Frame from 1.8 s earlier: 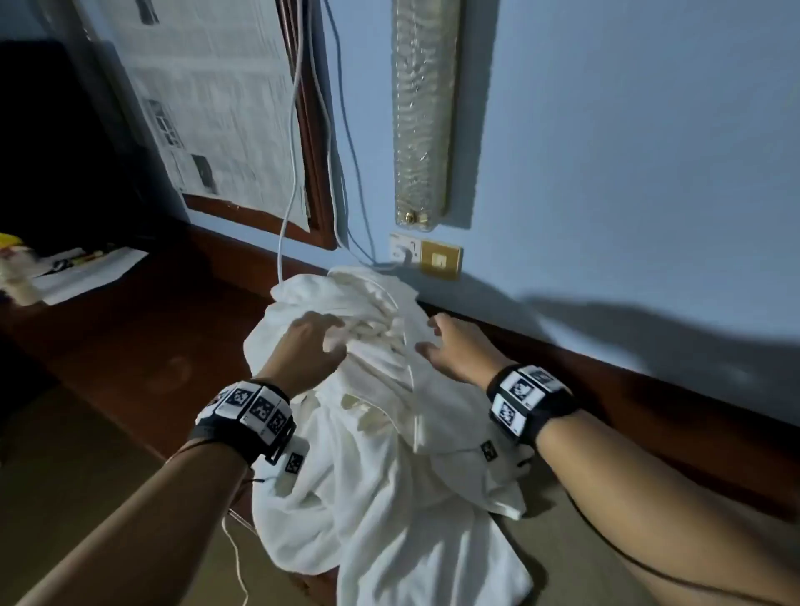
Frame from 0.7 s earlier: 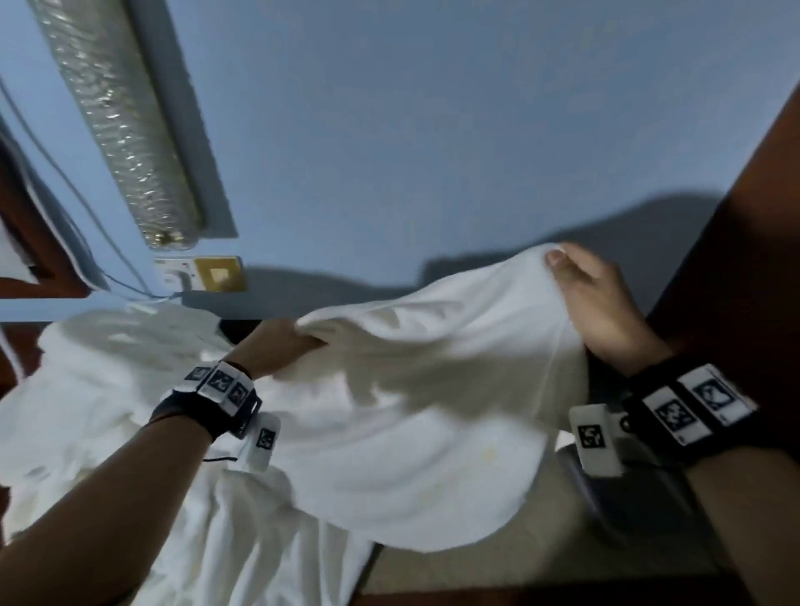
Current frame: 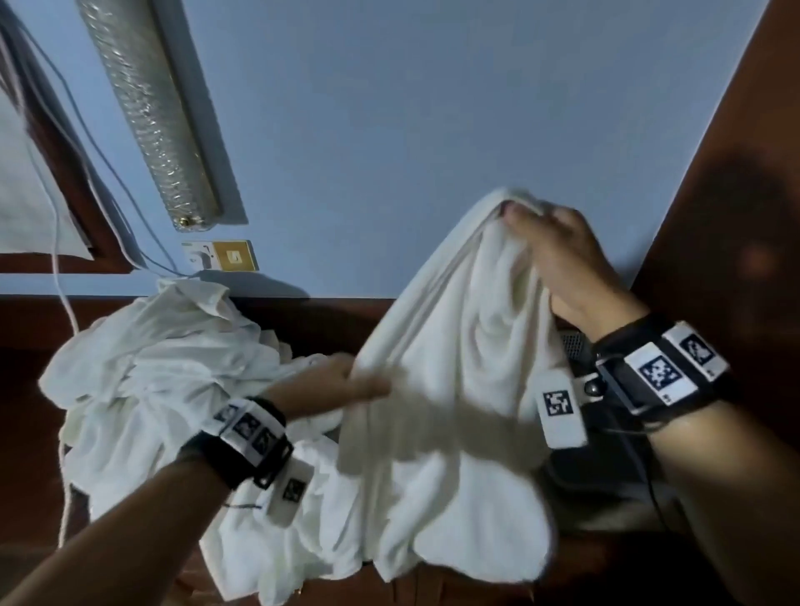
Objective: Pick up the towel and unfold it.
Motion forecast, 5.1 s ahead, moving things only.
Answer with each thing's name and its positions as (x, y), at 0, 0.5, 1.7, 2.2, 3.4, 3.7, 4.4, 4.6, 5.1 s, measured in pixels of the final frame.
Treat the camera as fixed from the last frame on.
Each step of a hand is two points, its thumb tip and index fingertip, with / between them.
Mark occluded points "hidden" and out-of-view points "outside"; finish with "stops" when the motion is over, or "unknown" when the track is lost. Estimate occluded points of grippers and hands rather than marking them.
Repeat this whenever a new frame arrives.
white towel with gold lettering: (456, 406) (389, 446) (407, 417) (396, 467) (380, 493) (369, 499) (372, 484) (365, 480) (336, 466)
left hand: (387, 387)/(377, 397) (380, 346)/(381, 274) (342, 285)/(331, 282) (391, 304)/(393, 303) (298, 382)/(300, 397) (346, 387)/(355, 372) (347, 360)/(346, 356) (348, 363)/(348, 352) (250, 312)/(256, 305)
right hand: (505, 208)/(496, 228) (421, 326)/(405, 285) (504, 233)/(518, 263) (396, 360)/(397, 338) (446, 394)/(431, 398) (411, 404)/(400, 401) (364, 363)/(364, 362) (362, 354)/(374, 355) (390, 482)/(397, 466)

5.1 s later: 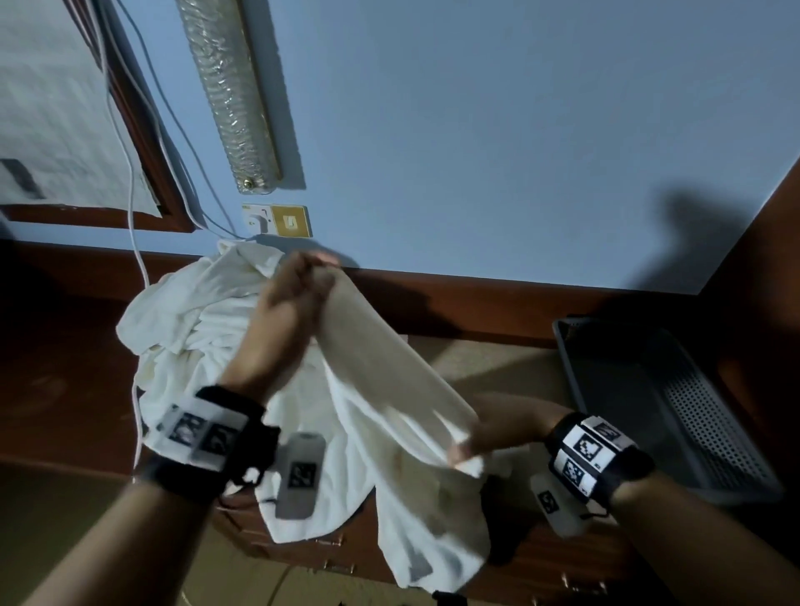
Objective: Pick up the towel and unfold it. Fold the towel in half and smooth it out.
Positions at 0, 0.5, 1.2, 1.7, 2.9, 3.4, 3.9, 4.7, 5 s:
white towel with gold lettering: (406, 437) (366, 419) (416, 324) (421, 326) (434, 304) (435, 383) (409, 451) (411, 432) (417, 430)
left hand: (331, 277)/(337, 270) (157, 250)/(174, 249) (189, 134)/(182, 132) (188, 135)/(182, 135) (161, 94)/(178, 76) (397, 244)/(388, 228) (391, 366)/(377, 344) (407, 335)/(388, 327) (411, 335)/(384, 325)
right hand: (451, 458)/(456, 443) (568, 358)/(567, 324) (704, 146)/(694, 146) (729, 155)/(740, 158) (742, 95)/(740, 59) (459, 231)/(447, 235) (411, 351)/(412, 343) (433, 329)/(435, 323) (433, 328)/(432, 311)

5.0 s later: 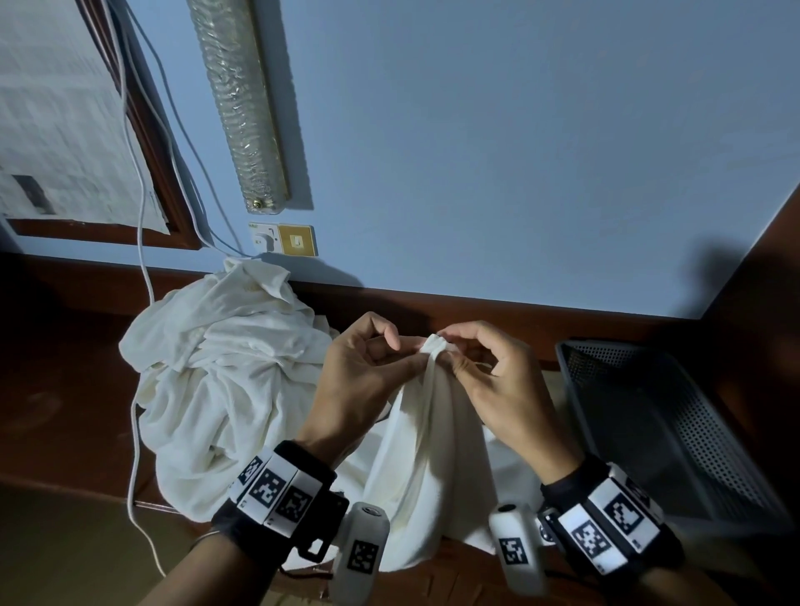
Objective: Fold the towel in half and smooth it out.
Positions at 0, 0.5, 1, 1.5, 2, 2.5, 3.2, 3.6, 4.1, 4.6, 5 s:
white towel with gold lettering: (428, 460) (432, 446) (451, 414) (474, 408) (482, 361) (529, 319) (531, 380) (526, 390) (529, 398) (513, 324) (489, 326)
left hand: (422, 362)/(395, 352) (395, 394)/(398, 393) (333, 354)/(328, 347) (351, 380)/(354, 397) (370, 238)/(372, 246) (395, 228)/(376, 252) (429, 414)/(426, 412) (429, 380)/(416, 415) (435, 411)/(427, 428) (353, 174)/(336, 183) (337, 148)/(335, 133)
right hand: (443, 355)/(443, 338) (469, 332)/(471, 325) (556, 290)/(556, 270) (575, 274)/(566, 262) (636, 199)/(627, 187) (673, 93)/(661, 73) (605, 185)/(591, 168) (601, 207)/(586, 187) (594, 221)/(581, 202) (690, 127)/(684, 99) (659, 123)/(655, 112)

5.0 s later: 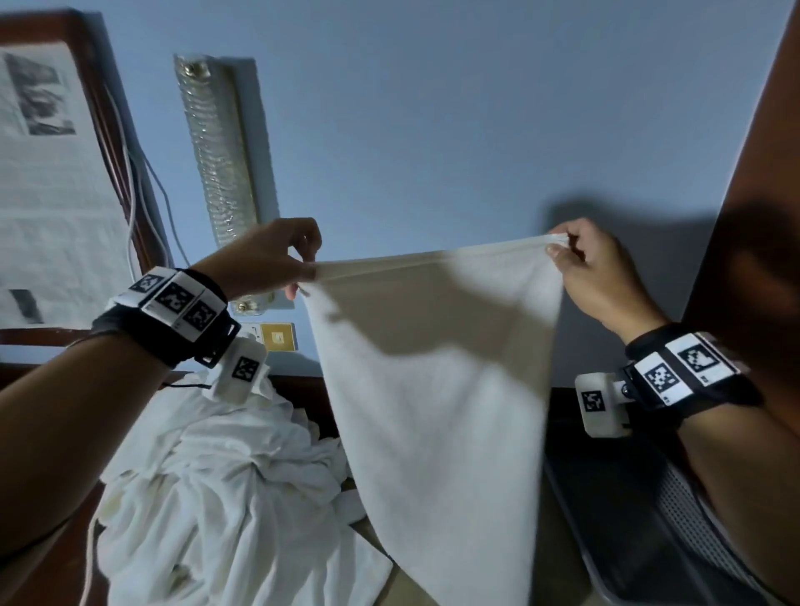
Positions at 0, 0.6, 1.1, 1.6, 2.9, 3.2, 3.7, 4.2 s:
white towel with gold lettering: (444, 412) (459, 426) (455, 508) outside outside outside outside outside
left hand: (311, 274)/(309, 263) (340, 305)/(331, 304) (264, 306)/(277, 261) (323, 433)/(310, 439) (331, 433)/(344, 443) (265, 485)/(281, 487) outside/(258, 597) (338, 500)/(336, 510)
right hand: (552, 247)/(548, 239) (581, 268)/(577, 275) (685, 260)/(649, 280) (570, 412)/(593, 437) (415, 573)/(394, 511) (461, 605)/(471, 575) outside (529, 536)/(557, 527)

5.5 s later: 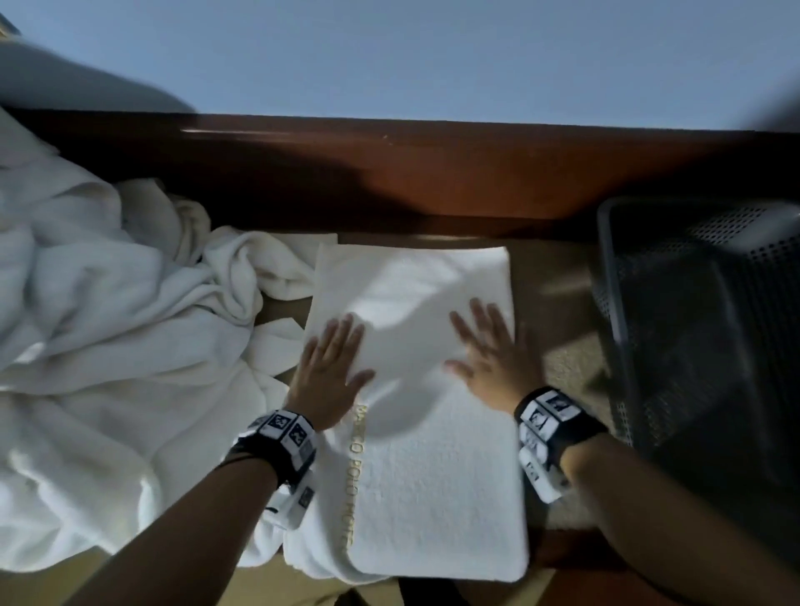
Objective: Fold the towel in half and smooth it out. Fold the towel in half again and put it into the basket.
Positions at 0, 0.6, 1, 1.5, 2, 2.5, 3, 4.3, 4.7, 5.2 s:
white towel with gold lettering: (422, 410) (414, 398) (419, 397) (419, 393) (412, 387) (406, 471) (413, 488) (411, 483) (415, 492) (410, 471)
left hand: (369, 370)/(358, 324) (311, 494)/(289, 493) (300, 529)/(279, 556) (313, 593)/(315, 591) outside/(326, 568) outside outside outside outside outside
right hand: (448, 357)/(456, 311) (489, 500)/(518, 453) (510, 520)/(530, 516) (495, 579)/(518, 571) outside/(474, 596) outside outside outside outside outside

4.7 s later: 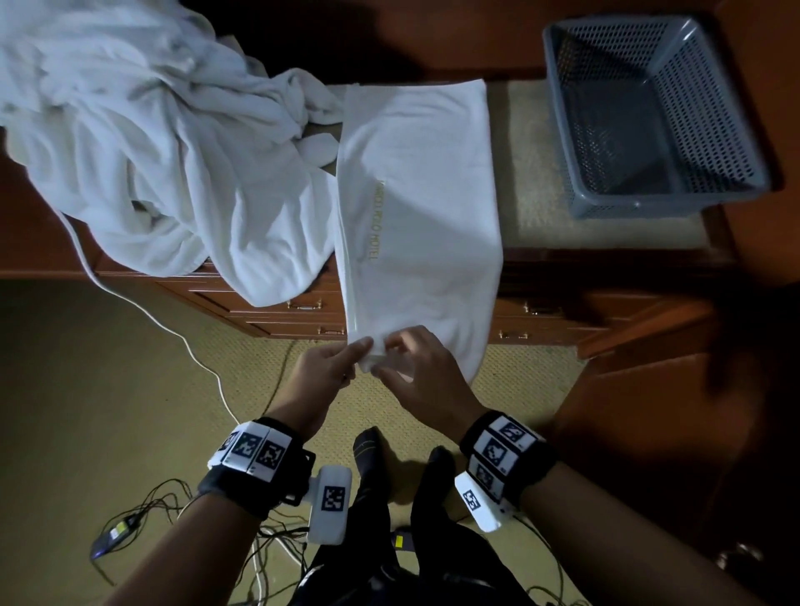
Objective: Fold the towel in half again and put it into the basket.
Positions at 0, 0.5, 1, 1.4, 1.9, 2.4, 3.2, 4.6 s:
white towel with gold lettering: (419, 225) (416, 225) (416, 235) (416, 241) (416, 207) (416, 207) (414, 187) (415, 187)
left hand: (370, 337)/(367, 370) (338, 323)/(336, 348) (322, 370)/(313, 366) (332, 394)/(320, 390) (333, 350)/(330, 348) (338, 200)/(335, 207) (339, 135)/(327, 131) (341, 264)/(326, 260)
right hand: (375, 370)/(388, 348) (467, 370)/(453, 339) (508, 390)/(498, 363) (500, 390)/(504, 384) (514, 351)/(507, 342) (493, 205)/(496, 203) (478, 127)/(483, 137) (488, 263)/(489, 265)

